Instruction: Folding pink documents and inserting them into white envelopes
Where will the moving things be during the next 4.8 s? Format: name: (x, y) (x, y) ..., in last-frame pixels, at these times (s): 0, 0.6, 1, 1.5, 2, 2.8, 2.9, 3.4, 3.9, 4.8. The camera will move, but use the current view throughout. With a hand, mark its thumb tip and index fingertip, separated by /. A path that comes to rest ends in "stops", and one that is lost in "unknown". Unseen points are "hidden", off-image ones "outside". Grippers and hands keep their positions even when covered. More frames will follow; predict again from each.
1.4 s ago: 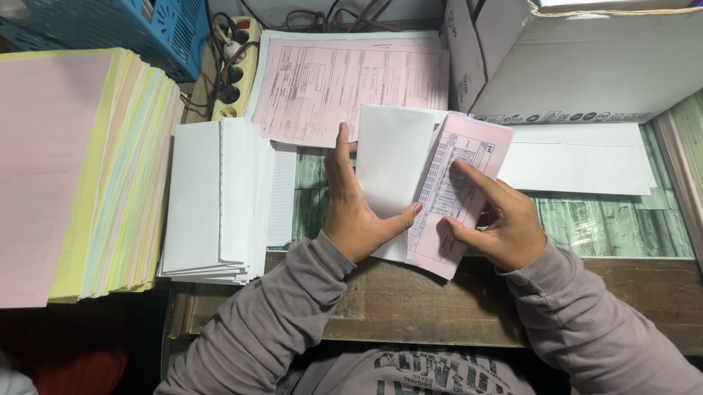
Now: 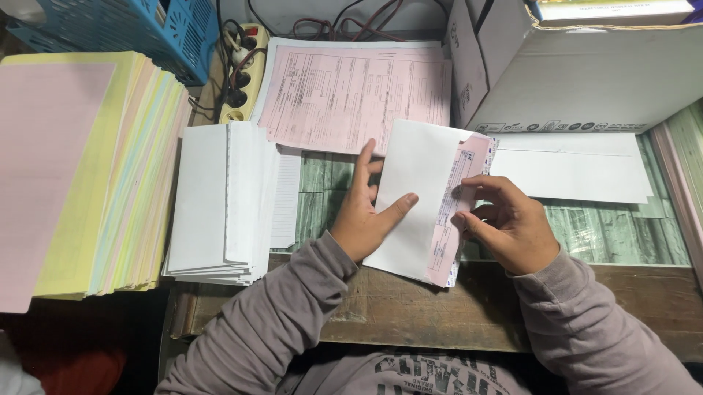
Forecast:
white envelope: (420, 203) (422, 201) (427, 207) (419, 202) (411, 180) (213, 196) stops
pink printed form sheet: (357, 102) (357, 102) (357, 102) (357, 102) (357, 102) (357, 102) (357, 102) (357, 102) (357, 102) (408, 138)
left hand: (415, 200)/(371, 142) (404, 189)/(389, 150) (430, 212)/(402, 154) (415, 196)/(385, 147) (425, 238)/(385, 145) (258, 209)/(206, 181) (264, 205)/(195, 171) (390, 183)/(404, 152) (387, 159)/(399, 147) (441, 196)/(448, 187)
right hand: (463, 215)/(464, 179) (453, 216)/(460, 181) (450, 219)/(454, 183) (510, 179)/(467, 204) (466, 237)/(421, 201) (453, 248)/(407, 223) (452, 246)/(407, 225) (438, 260)/(409, 234) (437, 267)/(408, 234) (441, 241)/(421, 219)

